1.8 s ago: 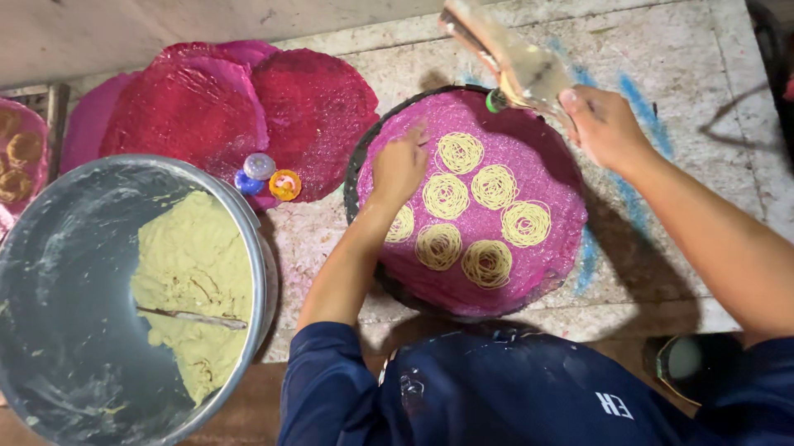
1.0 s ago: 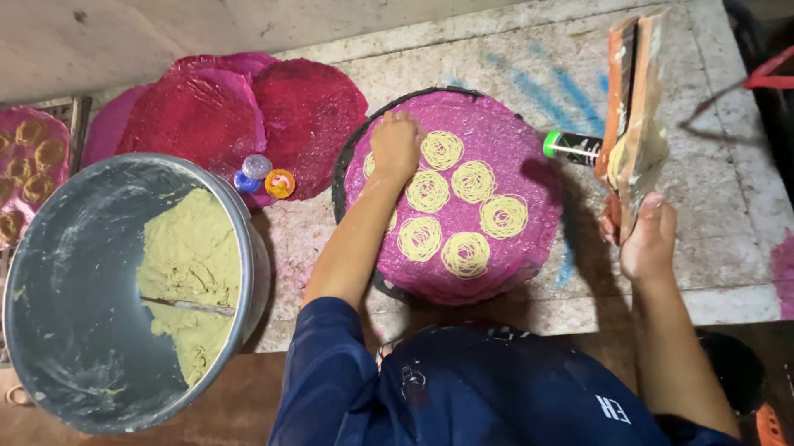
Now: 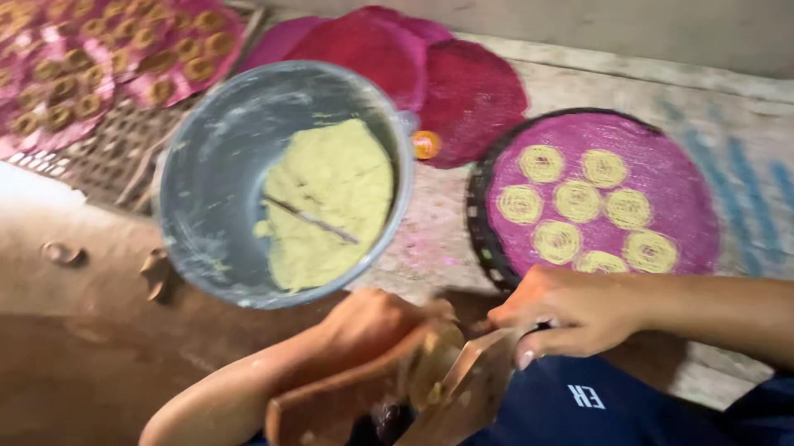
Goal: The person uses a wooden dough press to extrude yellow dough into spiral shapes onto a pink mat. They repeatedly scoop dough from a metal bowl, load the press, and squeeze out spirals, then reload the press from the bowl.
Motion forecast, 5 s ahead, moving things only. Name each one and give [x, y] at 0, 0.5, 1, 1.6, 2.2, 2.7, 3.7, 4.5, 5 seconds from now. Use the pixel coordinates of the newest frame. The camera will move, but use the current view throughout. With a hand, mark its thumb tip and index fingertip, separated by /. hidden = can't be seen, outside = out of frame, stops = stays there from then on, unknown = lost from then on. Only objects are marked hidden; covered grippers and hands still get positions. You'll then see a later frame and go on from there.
wooden dough press: [434, 372] [234, 243] [133, 246] [129, 237] [155, 218] [236, 225] [163, 194] [260, 207] [354, 306]
metal spoon: [313, 221] [313, 221] [293, 230] [271, 241] [292, 220] [296, 197] [281, 239] [288, 239] [291, 239]
left hand: [423, 351]/[427, 328] [207, 287]/[241, 262] [172, 248]/[123, 229] [165, 236]/[119, 218] [183, 227]/[142, 198] [258, 242]/[242, 209] [206, 212]/[155, 181] [266, 268]/[270, 230] [392, 307]/[400, 276]
right hand: [524, 362]/[523, 355] [274, 151]/[254, 158] [280, 215]/[280, 198] [291, 239]/[296, 239] [279, 217]/[274, 221] [263, 223]/[255, 215] [274, 245]/[243, 225] [275, 194]/[260, 146] [385, 317]/[368, 296]

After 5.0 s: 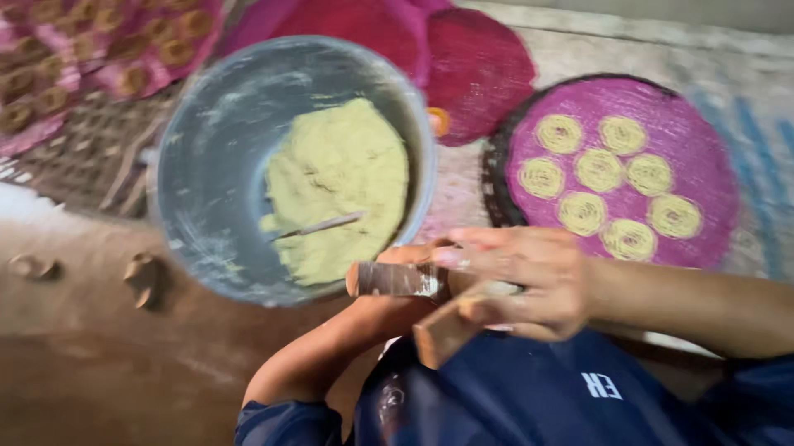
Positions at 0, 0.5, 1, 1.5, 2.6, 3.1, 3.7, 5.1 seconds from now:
wooden dough press: [440, 297] [640, 220] outside [768, 174] [756, 184] [764, 194] [760, 188] [611, 159]
round pink mesh mat: [620, 177] [620, 177] [572, 186] [570, 176] [597, 199] [594, 196] [607, 185] [623, 166]
round black tray: [608, 180] [608, 180] [564, 190] [561, 184] [595, 201] [594, 198] [610, 190] [626, 171]
left hand: [468, 293]/[474, 261] [597, 245]/[622, 215] [514, 102]/[521, 86] [484, 208]/[463, 183] [537, 244]/[518, 215] [532, 264]/[538, 241] [540, 229]/[542, 222] [515, 82]/[554, 77]
right hand: [494, 309]/[477, 289] [697, 308]/[640, 266] [791, 327]/outside [740, 252]/[727, 214] [721, 248]/[712, 220] [715, 260]/[715, 223] [720, 253]/[723, 223] [656, 179]/[623, 226]

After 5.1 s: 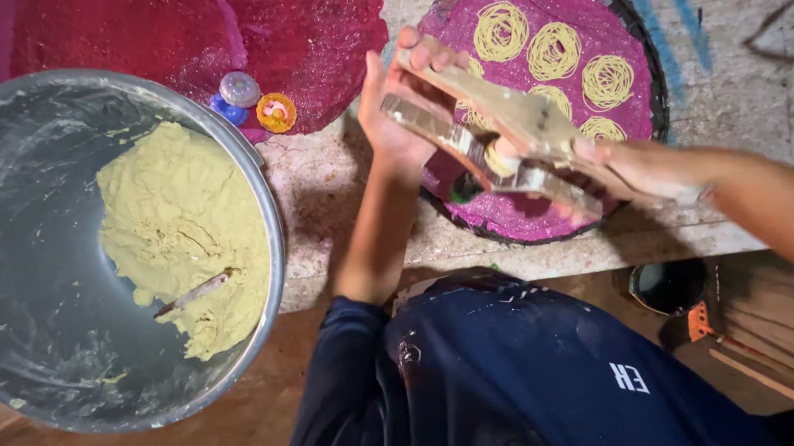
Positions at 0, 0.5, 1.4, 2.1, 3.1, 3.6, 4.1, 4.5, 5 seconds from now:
wooden dough press: [515, 136] [479, 121] [489, 99] [515, 65] [743, 27] [686, 169] [666, 197] stops
round pink mesh mat: [533, 114] [533, 114] [533, 114] [533, 114] [533, 114] [533, 114] [545, 108] [539, 118] [639, 78]
left hand: [356, 58]/[408, 38] [331, 55]/[358, 61] [336, 35]/[366, 38] [401, 162]/[402, 119] [398, 130]/[393, 110] [401, 113]/[395, 88] [410, 97]/[400, 83] [411, 91]/[403, 94] [495, 40]/[485, 25]
right hand: [574, 142]/[545, 194] [523, 130]/[543, 175] [535, 111]/[560, 155] [565, 100]/[558, 128] [728, 83]/[743, 91] [666, 205]/[705, 209] [673, 89]/[689, 72] [639, 49]/[644, 46] outside

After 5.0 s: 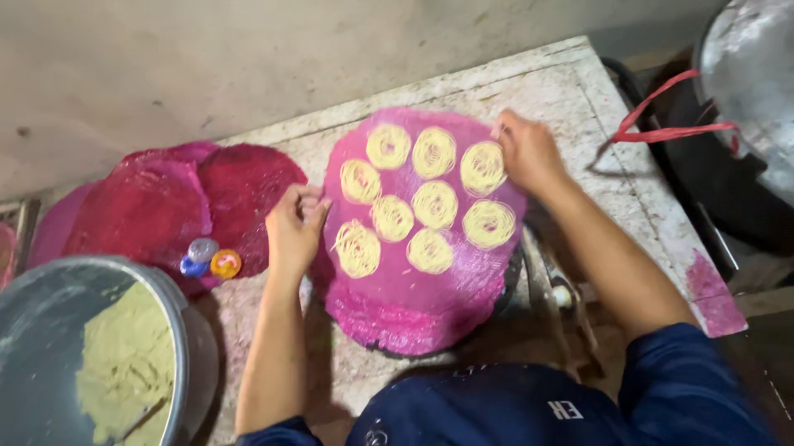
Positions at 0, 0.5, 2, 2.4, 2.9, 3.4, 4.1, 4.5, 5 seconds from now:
wooden dough press: [558, 297] [558, 297] [404, 233] [384, 228] [383, 212] [383, 200] [392, 182] [371, 195] [351, 191]
round pink mesh mat: [424, 211] [519, 95] [503, 131] stops
left hand: [328, 205]/[321, 198] [431, 88]/[426, 82] [259, 189]/[286, 194] [264, 198]/[285, 204] [254, 189]/[275, 195] [255, 180]/[276, 183] [323, 240]/[321, 228] [259, 166]/[276, 172] [258, 167]/[270, 179]
right hand: [498, 133]/[500, 130] [597, 31]/[610, 4] [409, 234]/[429, 269] [380, 221]/[405, 239] [376, 207]/[404, 225] [381, 197]/[405, 212] [388, 183]/[407, 207] [377, 186]/[403, 212] [354, 181]/[376, 197]

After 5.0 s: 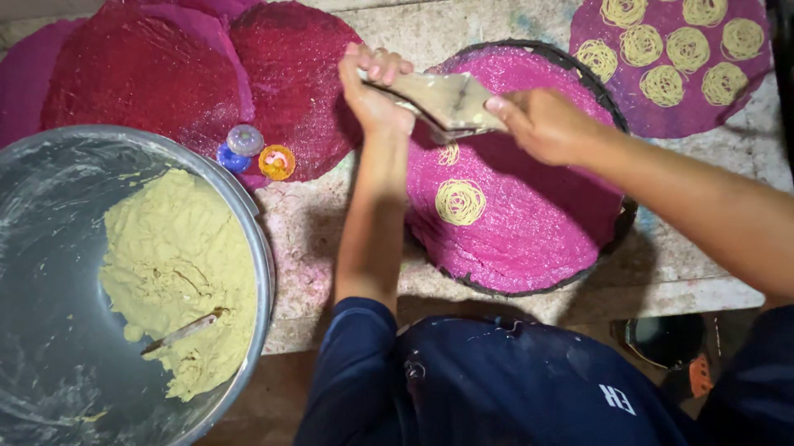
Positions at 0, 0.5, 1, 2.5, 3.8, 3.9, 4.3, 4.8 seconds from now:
wooden dough press: [449, 105] [451, 105] [478, 77] [681, 150] [256, 421] [121, 439] outside outside
metal spoon: [184, 331] [184, 331] [184, 331] [184, 331] [184, 331] [185, 327] [190, 310] [175, 295]
left hand: [351, 53]/[364, 75] [353, 43]/[364, 67] [373, 53]/[415, 49] [478, 155]/[496, 107] outside/[269, 439] outside/[184, 427] outside outside
right hand: [497, 105]/[507, 128] [500, 99]/[513, 127] [529, 80]/[538, 104] [694, 224]/[646, 212] [326, 304]/[288, 331] [184, 345]/[112, 362] [157, 367]/[146, 353] [118, 384]/[122, 369]

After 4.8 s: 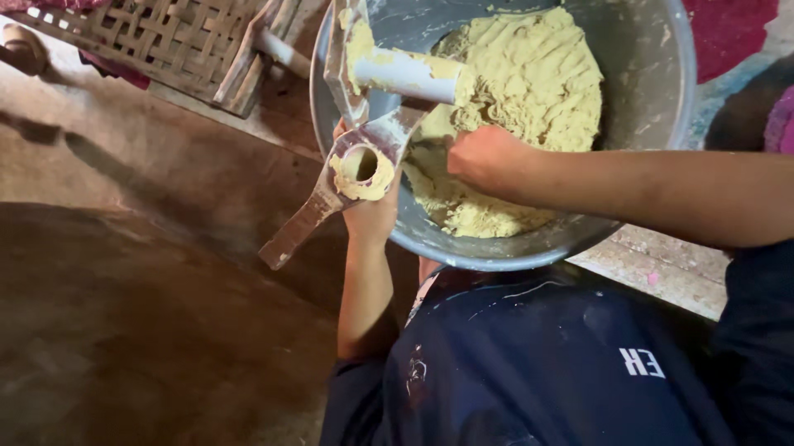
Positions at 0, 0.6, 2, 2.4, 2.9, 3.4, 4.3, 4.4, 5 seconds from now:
wooden dough press: [360, 139] [361, 143] [366, 122] [464, 134] [462, 123] [439, 106] [468, 123] [490, 123] [489, 130]
metal spoon: [434, 144] hidden [492, 164] [547, 108] [535, 96] [540, 88] [546, 126] [523, 113] [562, 118]
left hand: [401, 156]/[356, 117] [399, 157]/[369, 127] [399, 139]/[367, 101] [492, 162]/[465, 104] [490, 158]/[473, 112] [468, 139]/[452, 94] [483, 138]/[446, 77] [505, 148]/[478, 84] [509, 172]/[498, 108]
right hand: [470, 164]/[473, 155] [508, 183]/[472, 166] [560, 173]/[512, 165] [673, 128]/[622, 104] [714, 125]/[628, 97] [640, 149]/[613, 114] [603, 149]/[580, 138] [588, 144]/[587, 142] [570, 175]/[564, 165]

